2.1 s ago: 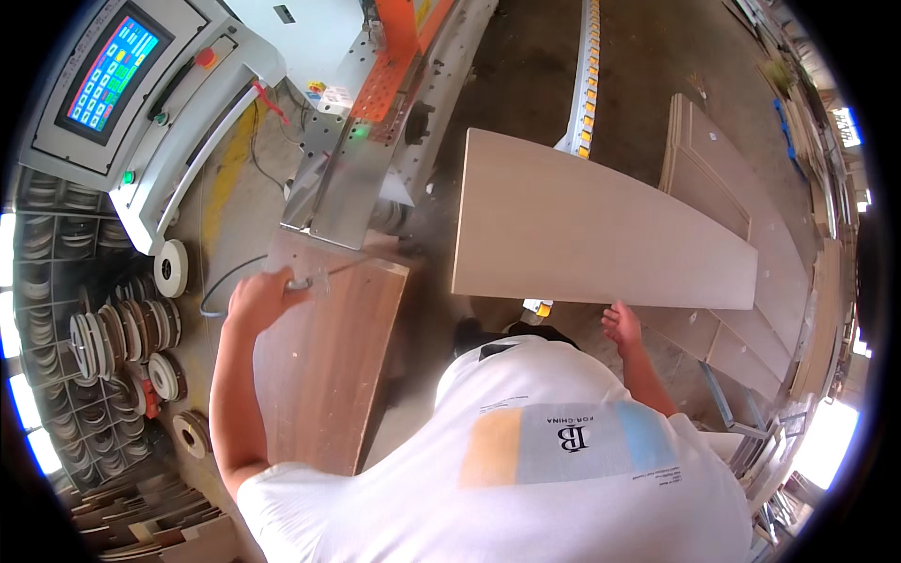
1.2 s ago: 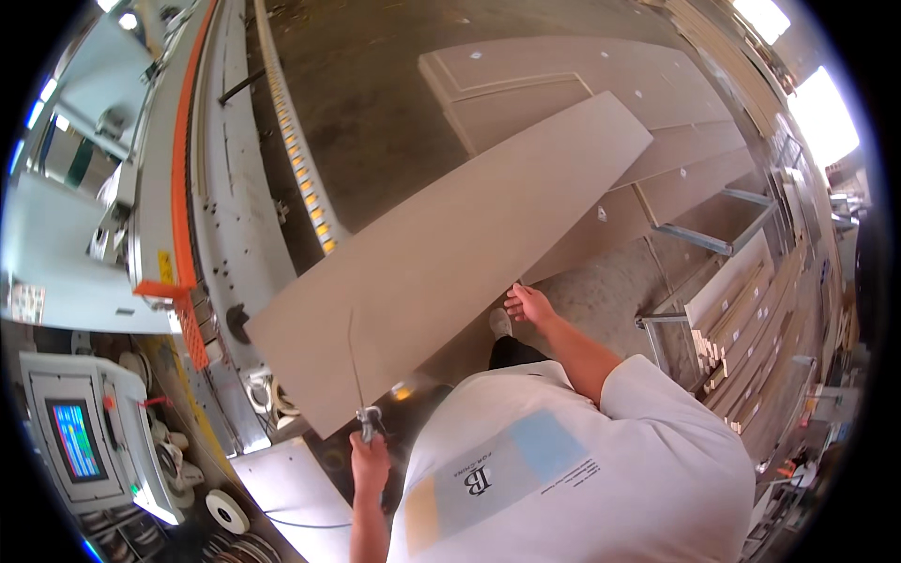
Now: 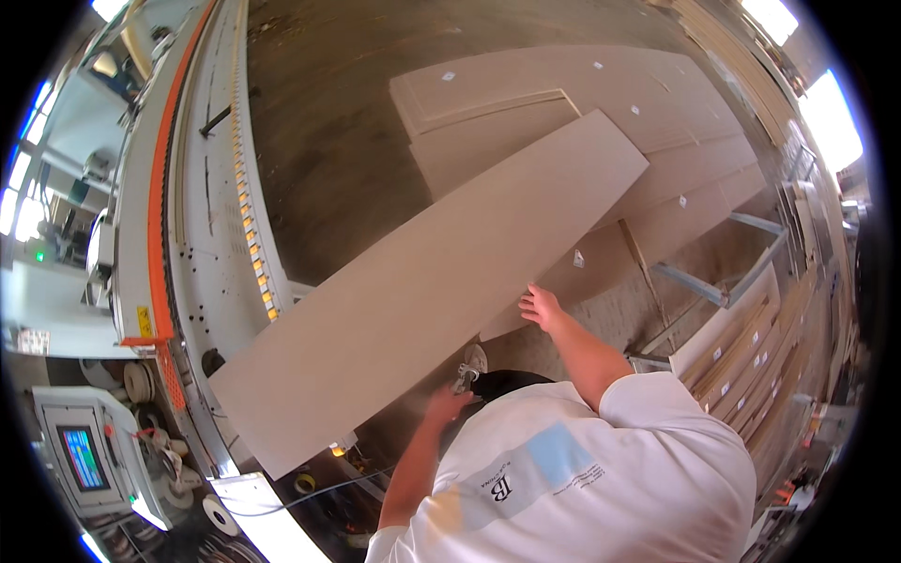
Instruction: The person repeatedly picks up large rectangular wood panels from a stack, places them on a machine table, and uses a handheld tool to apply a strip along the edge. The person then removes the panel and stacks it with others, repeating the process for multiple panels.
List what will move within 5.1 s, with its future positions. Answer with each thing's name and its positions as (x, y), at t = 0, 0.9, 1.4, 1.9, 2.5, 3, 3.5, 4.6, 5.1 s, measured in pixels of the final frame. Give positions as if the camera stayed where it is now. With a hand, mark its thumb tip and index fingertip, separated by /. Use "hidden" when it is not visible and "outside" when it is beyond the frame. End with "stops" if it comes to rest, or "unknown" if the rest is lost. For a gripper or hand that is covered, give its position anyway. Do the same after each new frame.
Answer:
long wood panel: (436, 281) (402, 300) (391, 314) (405, 304) (421, 302) (405, 313) (375, 335) (293, 344) (288, 288)
metal air blow gun with hose: (466, 374) (348, 525) (198, 510) (153, 435) stops
left hand: (469, 393)/(459, 391) (371, 519)/(371, 526) (209, 508)/(205, 503) (159, 426)/(158, 426) (297, 416)/(275, 402) (323, 403)/(301, 391) (293, 409)/(277, 396) (227, 400)/(217, 393) (211, 353)/(204, 348)
right hand: (530, 284)/(529, 289) (515, 266)/(513, 273) (512, 273)/(521, 281) (529, 321)/(542, 317) (566, 259)/(564, 266) (567, 237)/(561, 247) (567, 276)/(553, 279) (475, 294)/(472, 308) (450, 245)/(457, 254)

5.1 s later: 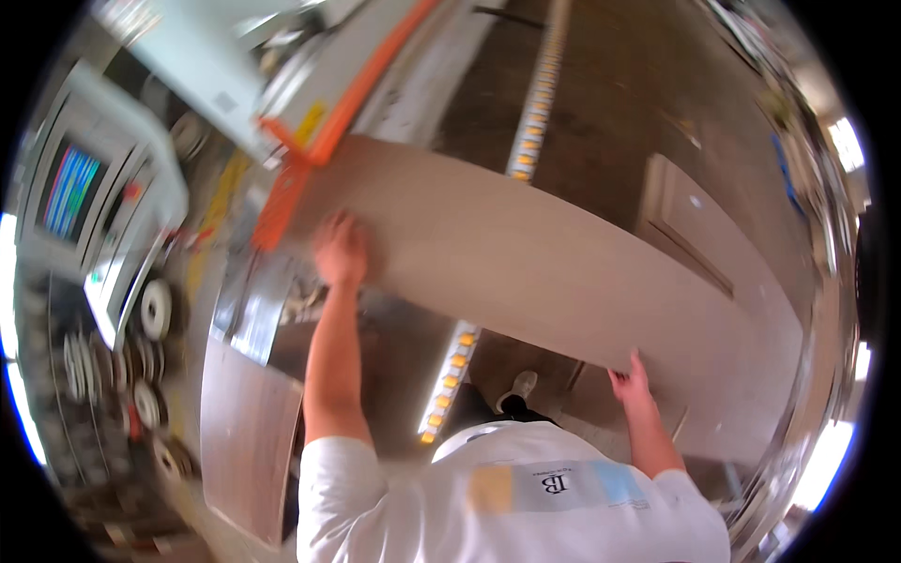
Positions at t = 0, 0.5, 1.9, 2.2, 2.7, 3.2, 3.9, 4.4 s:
long wood panel: (521, 267) (583, 234) (614, 8) stops
wide medium wood panel: (771, 322) (771, 322) (771, 322) (771, 322) (786, 313) (787, 312) (741, 355) (707, 376)
left hand: (357, 230)/(352, 217) (426, 234)/(424, 216) (647, 306)/(655, 294) (647, 306)/(655, 297) (648, 308)/(656, 299) (649, 309)/(655, 300) (645, 307)/(656, 296) (646, 302)/(657, 292)
right hand: (636, 349)/(625, 352) (589, 393)/(582, 398) (678, 371)/(677, 377) (714, 348)/(721, 358) (711, 355)/(720, 359) (715, 355)/(723, 358) (668, 404)/(680, 403) (632, 419)/(623, 433)

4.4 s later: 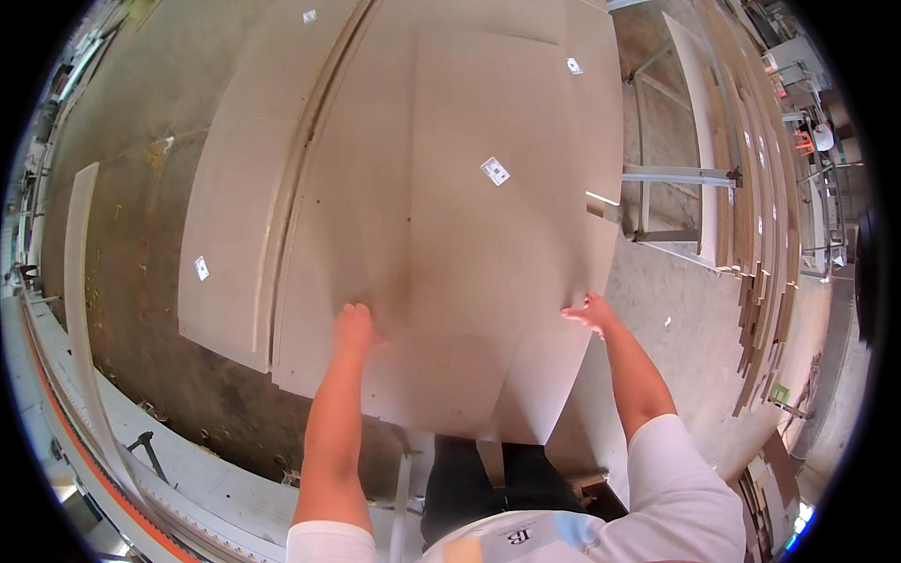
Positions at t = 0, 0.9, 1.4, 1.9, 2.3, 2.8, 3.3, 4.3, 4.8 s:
wide medium wood panel: (493, 176) (594, 420) (544, 518) outside outside (467, 547) (471, 548) outside outside
left hand: (382, 343)/(360, 320) (547, 379)/(543, 367) (542, 503)/(537, 498) outside outside outside outside outside outside
right hand: (564, 313)/(583, 301) (627, 473)/(634, 471) (668, 442)/(666, 412) (614, 434)/(600, 427) (573, 514)/(571, 497) (563, 509)/(556, 489) (598, 511)/(602, 494) (576, 533)/(572, 520) (577, 532)/(574, 523)

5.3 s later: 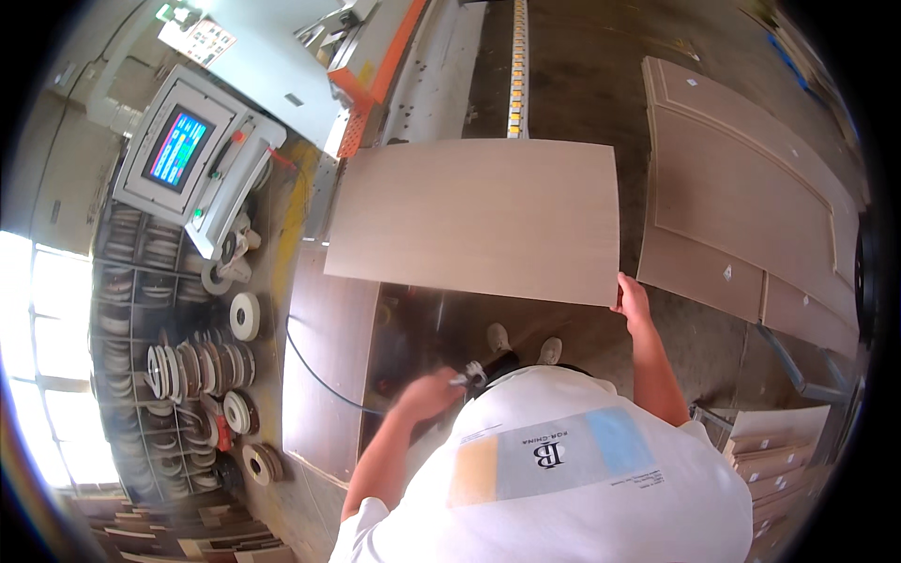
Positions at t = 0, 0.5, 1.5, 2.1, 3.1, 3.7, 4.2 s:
metal air blow gun with hose: (469, 376) (454, 403) (471, 335) (385, 284) (414, 185) (563, 261) (630, 297)
wide medium wood panel: (479, 215) (488, 219) (465, 209) (407, 192) (493, 77) (585, 74) (585, 74)
left hand: (452, 382)/(439, 371) (444, 418)/(430, 407) (466, 350)/(461, 344) (413, 294)/(406, 287) (434, 202)/(430, 195) (550, 273)/(533, 273) (611, 301)/(587, 301)
right hand: (624, 271)/(614, 280) (613, 275)/(606, 291) (619, 266)/(613, 279) (590, 278)/(594, 291) (589, 193)/(602, 198) (598, 416)/(597, 413) (612, 381)/(609, 381)

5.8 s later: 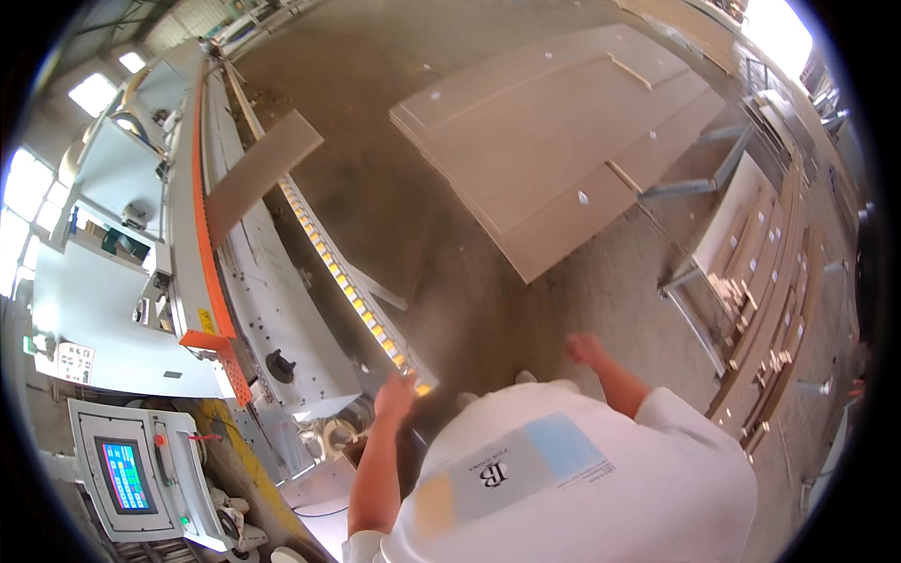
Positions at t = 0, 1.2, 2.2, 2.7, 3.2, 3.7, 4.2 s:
metal air blow gun with hose: (405, 372) (210, 430) hidden hidden hidden hidden hidden
left hand: (416, 377)/(403, 382) (216, 436)/(212, 438) (402, 213)/(402, 216) (425, 140)/(408, 157) (420, 127)/(409, 143) (421, 156)/(430, 165) (461, 121)/(464, 133)
right hand: (567, 346)/(566, 349) (545, 321)/(546, 327) (534, 234)/(535, 242) (550, 277)/(549, 284) (504, 236)/(506, 247) (468, 154)/(478, 163) (476, 134)/(482, 133)

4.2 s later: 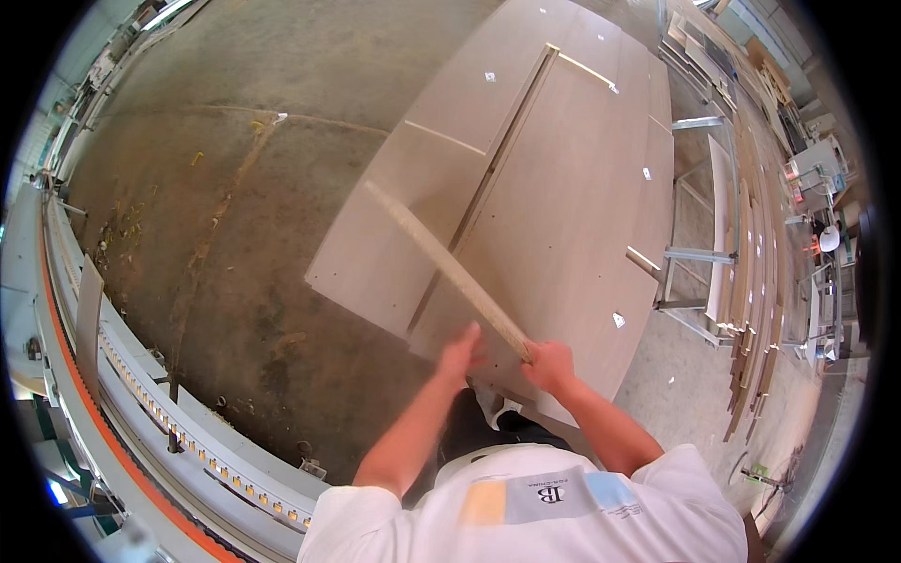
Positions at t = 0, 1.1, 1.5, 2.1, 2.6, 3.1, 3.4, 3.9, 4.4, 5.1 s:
small wood panel: (450, 270) (488, 530) outside outside (503, 560) outside outside stops
left hand: (476, 329)/(482, 337) (538, 543)/(522, 542) outside outside outside outside outside outside outside outside
right hand: (525, 363)/(530, 354) (572, 418)/(562, 419) (547, 490)/(542, 483) (572, 539)/(564, 535) (585, 528)/(584, 522) (580, 540)/(579, 532) (580, 534)/(578, 530) (582, 535)/(580, 534) (576, 538)/(576, 535) (575, 541)/(576, 535)

